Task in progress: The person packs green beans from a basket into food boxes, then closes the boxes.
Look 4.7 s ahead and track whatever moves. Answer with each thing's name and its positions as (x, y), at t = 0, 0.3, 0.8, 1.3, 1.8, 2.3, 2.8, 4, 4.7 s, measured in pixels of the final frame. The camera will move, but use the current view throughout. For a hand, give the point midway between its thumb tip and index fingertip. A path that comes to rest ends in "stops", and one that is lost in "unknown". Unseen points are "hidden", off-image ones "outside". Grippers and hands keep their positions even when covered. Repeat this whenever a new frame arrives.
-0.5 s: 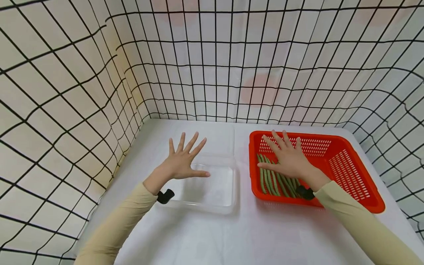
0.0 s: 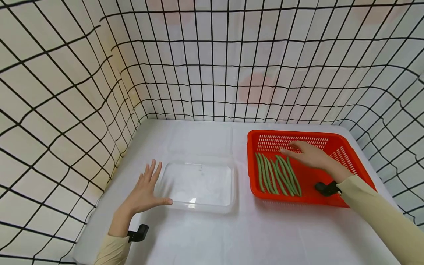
green bean: (294, 175) (294, 175) (294, 175) (293, 176) (291, 161) (213, 160) (180, 175) (178, 181) (178, 181)
right hand: (288, 148) (297, 154) (297, 174) (293, 176) (290, 160) (215, 155) (183, 173) (271, 145) (287, 174)

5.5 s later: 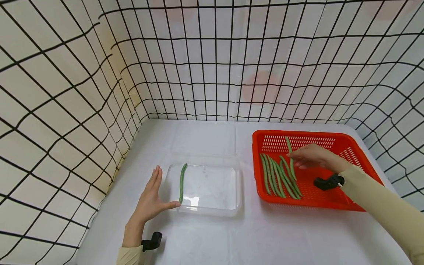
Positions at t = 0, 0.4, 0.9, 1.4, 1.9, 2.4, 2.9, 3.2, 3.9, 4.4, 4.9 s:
green bean: (291, 158) (259, 154) (209, 166) (192, 182) (188, 184) stops
green bean: (290, 177) (290, 177) (290, 177) (290, 177) (290, 177) (290, 177) (290, 177) (290, 176) (291, 164) (274, 154) (226, 154)
right hand: (291, 158) (260, 155) (212, 164) (196, 178) (226, 154) (286, 151) (294, 172) (288, 175) (290, 164) (275, 152) (228, 151)

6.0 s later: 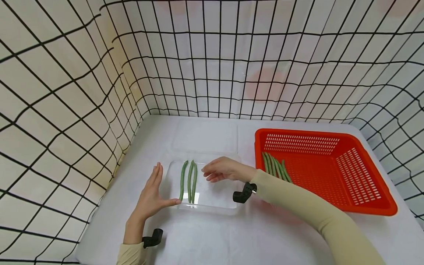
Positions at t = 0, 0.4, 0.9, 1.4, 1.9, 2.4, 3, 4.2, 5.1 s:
green bean: (286, 171) (286, 171) (286, 171) (286, 171) (292, 182) (291, 176) (275, 155) (210, 174) (201, 184)
right hand: (207, 170) (230, 152) (277, 152) (293, 169) (285, 174) (285, 167) (272, 144) (210, 162) (237, 144)

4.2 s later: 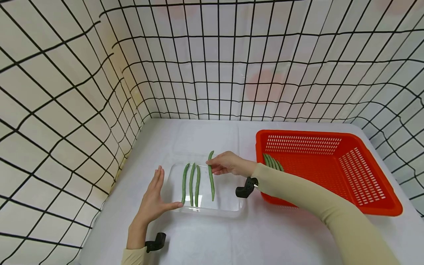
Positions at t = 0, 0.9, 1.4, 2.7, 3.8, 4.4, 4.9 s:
green bean: (211, 176) (202, 186) stops
green bean: (287, 182) (287, 182) (287, 182) (285, 181) (273, 156) (238, 155) (216, 167)
right hand: (211, 165) (238, 146) (284, 152) (281, 172) (272, 144) (237, 144) (217, 156)

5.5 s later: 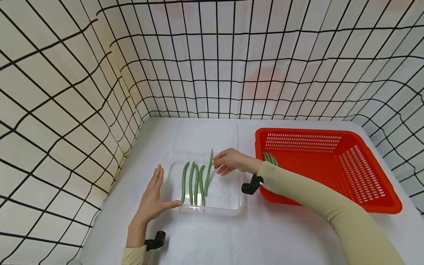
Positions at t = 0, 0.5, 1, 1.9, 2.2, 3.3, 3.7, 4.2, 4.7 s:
green bean: (280, 177) (280, 177) (280, 177) (280, 177) (278, 176) (281, 156) (255, 152) (219, 168) (217, 182)
right hand: (216, 162) (239, 145) (285, 154) (279, 166) (276, 167) (279, 144) (254, 140) (221, 154) (222, 155)

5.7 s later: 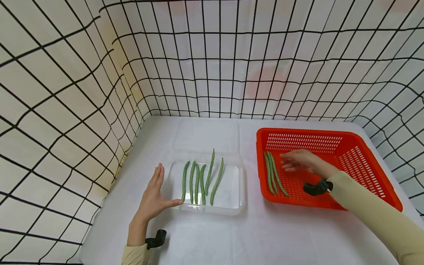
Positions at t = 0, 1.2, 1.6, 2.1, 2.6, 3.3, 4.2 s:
green bean: (276, 175) (272, 176) (272, 175) (271, 166) (269, 152) (228, 159) (216, 175)
right hand: (284, 157) (272, 170) (271, 169) (273, 159) (270, 144) (230, 151) (249, 142)

